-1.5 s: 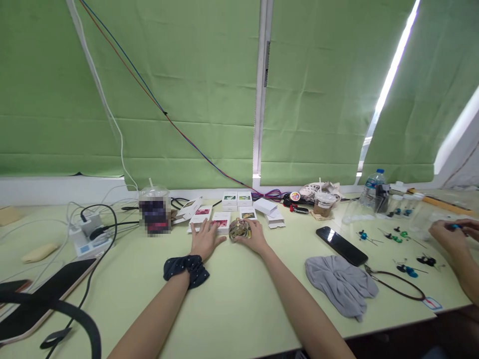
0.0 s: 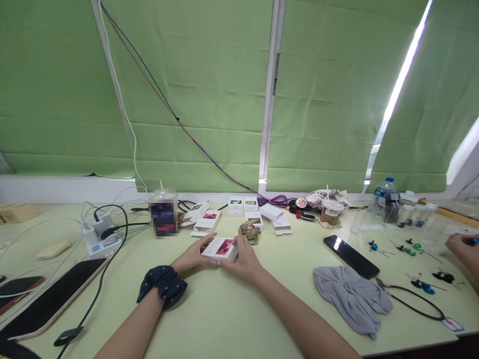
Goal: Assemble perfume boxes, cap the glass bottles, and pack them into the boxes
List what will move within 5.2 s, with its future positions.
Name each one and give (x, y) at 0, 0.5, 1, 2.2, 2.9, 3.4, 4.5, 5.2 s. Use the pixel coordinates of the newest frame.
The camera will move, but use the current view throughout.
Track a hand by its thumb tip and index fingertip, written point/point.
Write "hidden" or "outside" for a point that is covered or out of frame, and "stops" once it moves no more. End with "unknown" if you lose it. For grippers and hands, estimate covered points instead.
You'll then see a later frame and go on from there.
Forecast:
white perfume box with pink flower print: (220, 248) (218, 239) (222, 242) (225, 242) (215, 241) (196, 230) (188, 223) (188, 223)
white cardboard box insert: hidden hidden hidden hidden (235, 255) (227, 248) (224, 242) (220, 239)
left hand: (217, 263)/(218, 234) (221, 253)/(212, 228) (215, 255)/(215, 225) (201, 235)/(210, 230) (202, 230)/(201, 225) (178, 222)/(176, 216) (226, 248)/(220, 220) (222, 242)/(217, 217)
right hand: (223, 262)/(231, 246) (228, 245)/(237, 237) (228, 248)/(234, 244) (236, 243)/(240, 237) (231, 244)/(231, 242) (234, 243)/(232, 242) (237, 241)/(227, 243) (235, 242)/(227, 244)

